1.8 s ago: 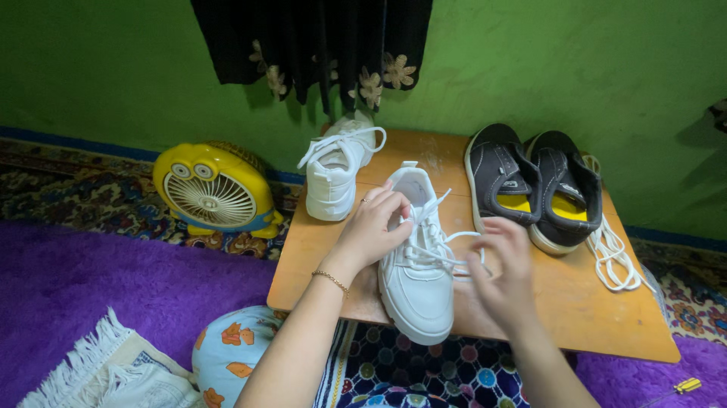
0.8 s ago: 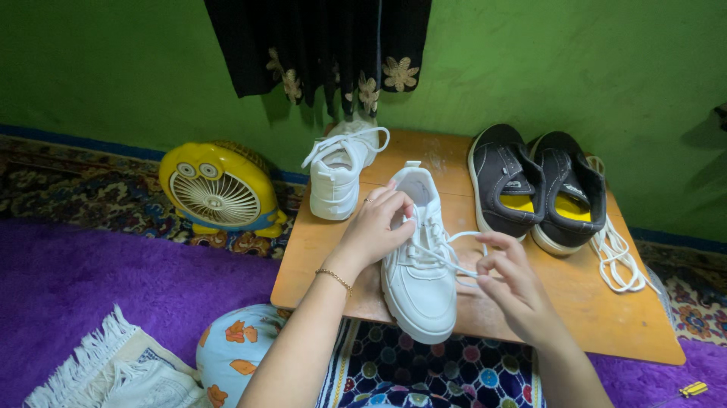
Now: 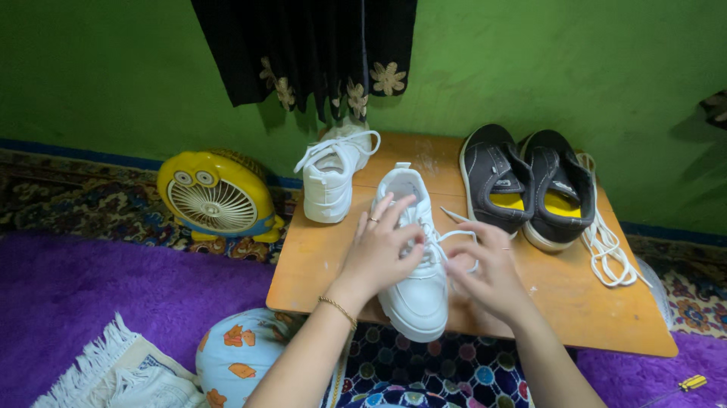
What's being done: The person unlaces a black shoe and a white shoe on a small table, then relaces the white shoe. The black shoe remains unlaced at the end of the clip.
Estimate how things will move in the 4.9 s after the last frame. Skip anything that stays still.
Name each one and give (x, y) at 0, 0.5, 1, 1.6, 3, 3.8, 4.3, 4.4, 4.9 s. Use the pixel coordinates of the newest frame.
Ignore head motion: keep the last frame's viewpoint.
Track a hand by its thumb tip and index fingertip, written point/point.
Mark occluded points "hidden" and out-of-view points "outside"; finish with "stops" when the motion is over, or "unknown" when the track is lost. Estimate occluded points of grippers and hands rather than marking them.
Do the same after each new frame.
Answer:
white shoelace: (441, 240) (449, 228) (430, 233) (427, 237) (430, 227) (407, 248) (427, 226) (426, 227) (430, 239)
left hand: (418, 250)/(416, 245) (418, 255)/(412, 249) (412, 257)/(396, 260) (403, 266)/(400, 268) (426, 254)/(418, 256) (334, 259)/(337, 269) (433, 258)/(422, 253) (434, 260)/(423, 256) (422, 266)/(417, 267)
right hand: (452, 271)/(456, 259) (464, 189)/(467, 191) (447, 200)/(442, 180) (464, 199)/(427, 205) (461, 195)/(426, 205) (460, 199)/(428, 206) stops

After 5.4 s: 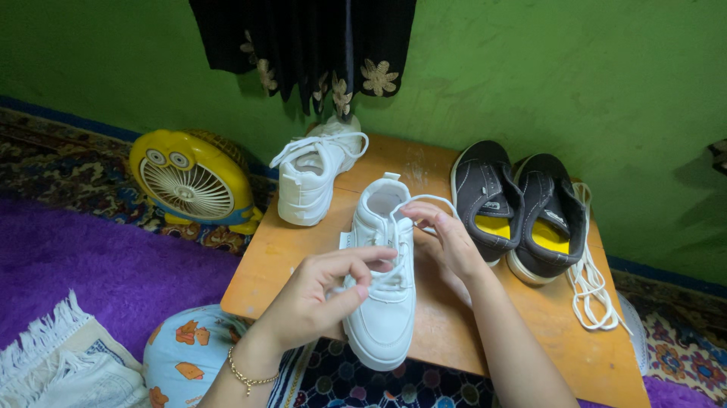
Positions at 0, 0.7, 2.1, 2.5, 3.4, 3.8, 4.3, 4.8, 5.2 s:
white shoelace: (393, 258) (376, 254) (380, 239) (383, 253) (379, 255) (395, 266) (379, 249) (375, 248) (383, 260)
left hand: (364, 289)/(359, 298) (352, 204)/(349, 199) (387, 203)/(375, 217) (384, 200)/(372, 216) (381, 189)/(371, 214) (383, 197)/(372, 218) (375, 201)/(370, 216) (374, 196)/(370, 209) (371, 189)/(372, 196)
right hand: (441, 216)/(408, 217) (439, 215)/(407, 215) (376, 289)/(381, 285) (391, 297)/(398, 289) (390, 319)/(396, 313) (432, 320)/(435, 317) (369, 284)/(382, 276) (364, 278)/(376, 276) (399, 312)/(408, 309)

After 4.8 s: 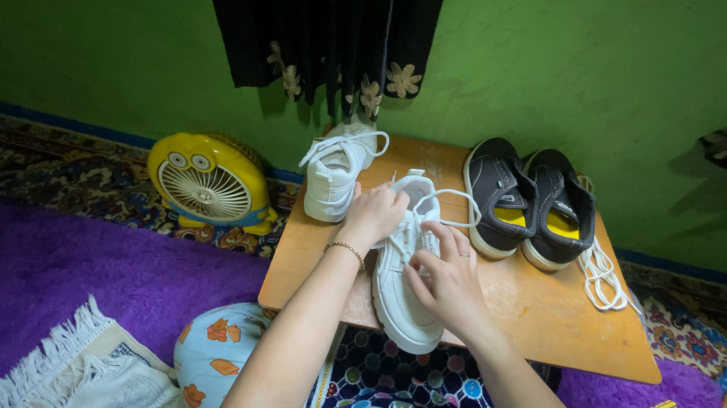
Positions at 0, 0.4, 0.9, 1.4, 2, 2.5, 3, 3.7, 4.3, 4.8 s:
white shoelace: (413, 243) (424, 253) (437, 261) (429, 257) (412, 243) (434, 260) (442, 262) (413, 243) (424, 257) (444, 257)
left hand: (402, 195)/(395, 208) (399, 188)/(396, 196) (400, 189)/(398, 194) (401, 187)/(400, 193) (401, 187)/(401, 195) (398, 184)/(397, 201) (399, 184)/(397, 203) (397, 185)/(398, 200) stops
right hand: (405, 271)/(416, 269) (443, 301)/(451, 297) (498, 300)/(509, 305) (450, 269)/(457, 257) (414, 277)/(419, 271) (487, 293)/(486, 294) (517, 283)/(514, 288) (412, 273)/(419, 262) (436, 295)/(441, 291) (496, 281)/(498, 278)

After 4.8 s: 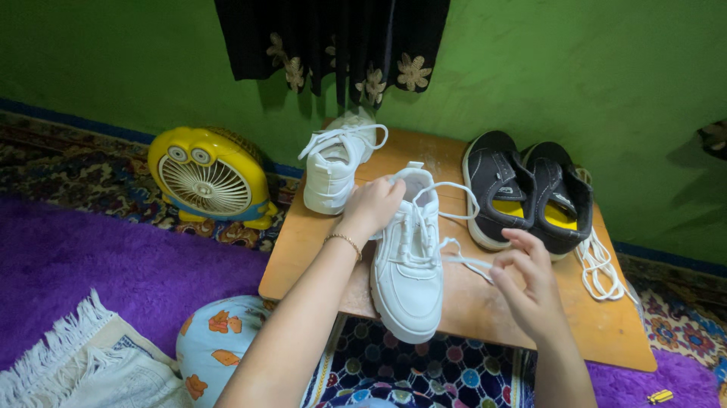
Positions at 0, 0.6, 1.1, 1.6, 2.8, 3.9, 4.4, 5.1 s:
white sneaker: (408, 258) (418, 256) (419, 256) (416, 253) stops
white shoelace: (443, 249) (444, 232) (432, 233) (432, 235) (432, 236) (440, 238) (425, 252) (421, 250)
left hand: (400, 182)/(397, 189) (422, 256)/(414, 255) (420, 263)/(416, 259) (407, 256)/(404, 254) (403, 260)/(398, 255) (416, 274)/(411, 269) (387, 287)/(386, 285) (395, 260)/(392, 252)
right hand: (495, 272)/(496, 270) (475, 221)/(477, 208) (431, 212)/(431, 202) (441, 213)/(449, 209) (442, 213)/(442, 209) (471, 196)/(464, 199) (454, 206)/(453, 198) (454, 204)/(449, 199)

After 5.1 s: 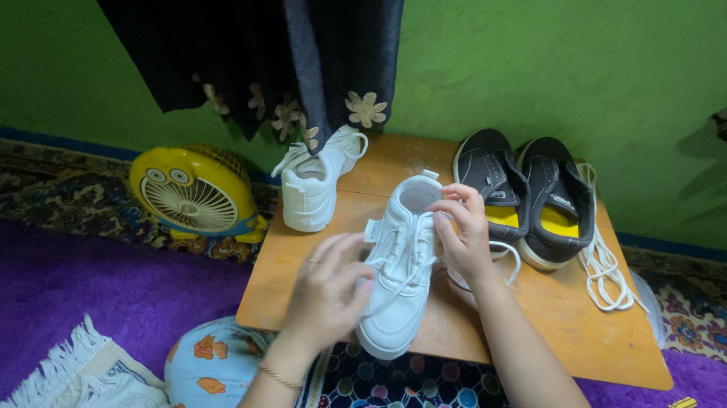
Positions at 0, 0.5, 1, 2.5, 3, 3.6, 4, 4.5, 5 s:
white shoelace: (398, 274) (418, 258) (406, 275) (409, 262) (380, 273) (357, 238) (357, 237) (348, 250) (366, 260)
left hand: (369, 287)/(367, 277) (404, 287)/(398, 283) (365, 322)/(358, 319) (396, 295)/(385, 288) (358, 336)/(352, 330) (353, 236)/(346, 234) (359, 239)/(354, 229) (408, 313)/(381, 271) (410, 321)/(373, 267)
right hand: (438, 218)/(432, 212) (437, 218)/(431, 214) (438, 217)/(431, 217) (418, 232)/(424, 227) (419, 230)/(425, 229) (421, 228)/(424, 227) (419, 231)/(424, 229) (419, 229)/(425, 218) (384, 284)/(391, 275)

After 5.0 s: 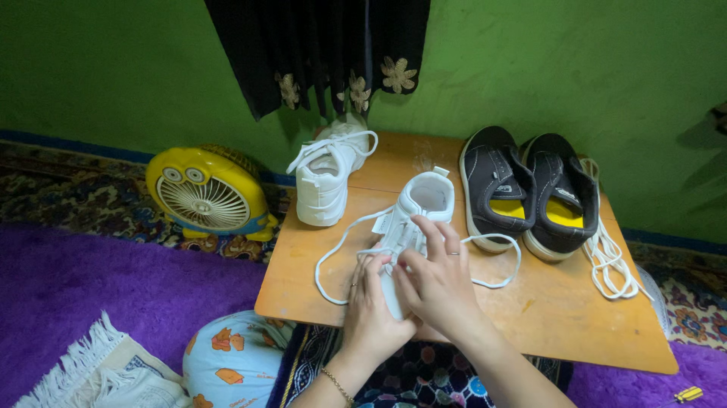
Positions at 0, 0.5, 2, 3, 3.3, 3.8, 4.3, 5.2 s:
white sneaker: (407, 245) (406, 206) (404, 206) (405, 204) (406, 206) (404, 207) (407, 206) (406, 213)
white shoelace: (379, 249) (420, 224) (400, 229) (463, 272) (522, 293) (518, 293) (433, 279) (464, 248)
left hand: (422, 308)/(385, 257) (416, 254)/(387, 236) (422, 257)/(389, 235) (423, 265)/(388, 236) (425, 265)/(388, 237) (427, 261)/(388, 237) (423, 263)/(389, 237) (413, 255)/(391, 229)
right hand: (397, 272)/(403, 263) (403, 278)/(410, 273) (410, 240)/(426, 241) (495, 299)/(505, 295) (439, 258)/(445, 239) (411, 250)/(419, 253) (442, 292)/(453, 295) (469, 239)/(468, 246)

